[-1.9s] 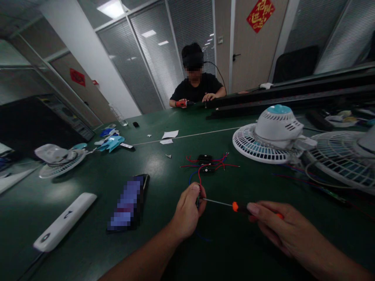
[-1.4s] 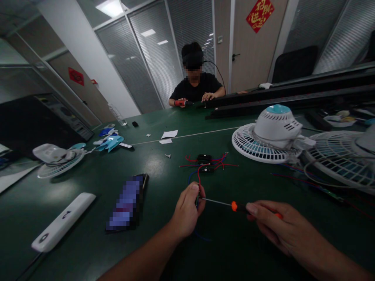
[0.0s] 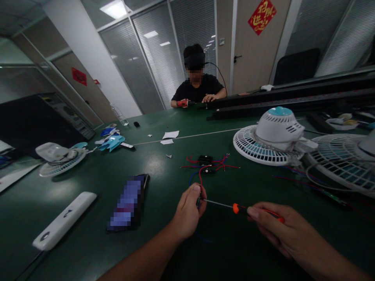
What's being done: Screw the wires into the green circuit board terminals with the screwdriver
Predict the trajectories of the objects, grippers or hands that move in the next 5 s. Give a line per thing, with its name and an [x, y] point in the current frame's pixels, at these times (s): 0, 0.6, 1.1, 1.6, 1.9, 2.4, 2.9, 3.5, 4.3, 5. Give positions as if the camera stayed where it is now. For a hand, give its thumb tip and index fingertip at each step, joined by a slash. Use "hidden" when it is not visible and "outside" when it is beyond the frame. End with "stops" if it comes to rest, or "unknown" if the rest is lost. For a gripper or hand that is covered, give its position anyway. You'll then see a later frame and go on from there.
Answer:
right hand: [242, 207]/[250, 227] [243, 209]/[246, 226] [242, 209]/[246, 224] [241, 210]/[245, 225] [257, 195]/[243, 213] [251, 200]/[240, 205] [250, 200]/[241, 203] [249, 202]/[241, 200] [248, 202]/[241, 199] [249, 203]/[242, 196]

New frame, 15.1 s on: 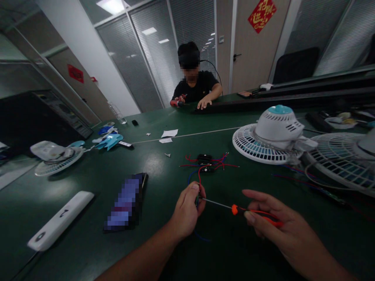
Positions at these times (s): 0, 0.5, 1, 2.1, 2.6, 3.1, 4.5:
right hand: [247, 212]/[240, 195] [248, 211]/[244, 192] [252, 198]/[240, 196] [248, 206]/[239, 195] stops

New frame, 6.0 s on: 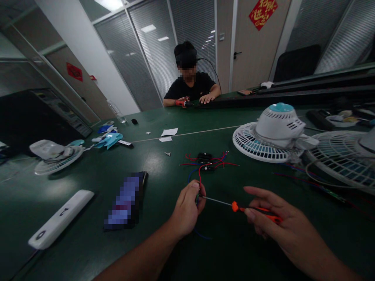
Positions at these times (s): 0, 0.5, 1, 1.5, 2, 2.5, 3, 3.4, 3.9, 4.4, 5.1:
right hand: [246, 208]/[242, 191] [245, 207]/[242, 192] [246, 208]/[244, 190] [256, 195]/[247, 189] [248, 201]/[243, 196] [245, 205]/[239, 196] [245, 203]/[240, 193] [245, 203]/[240, 191] stops

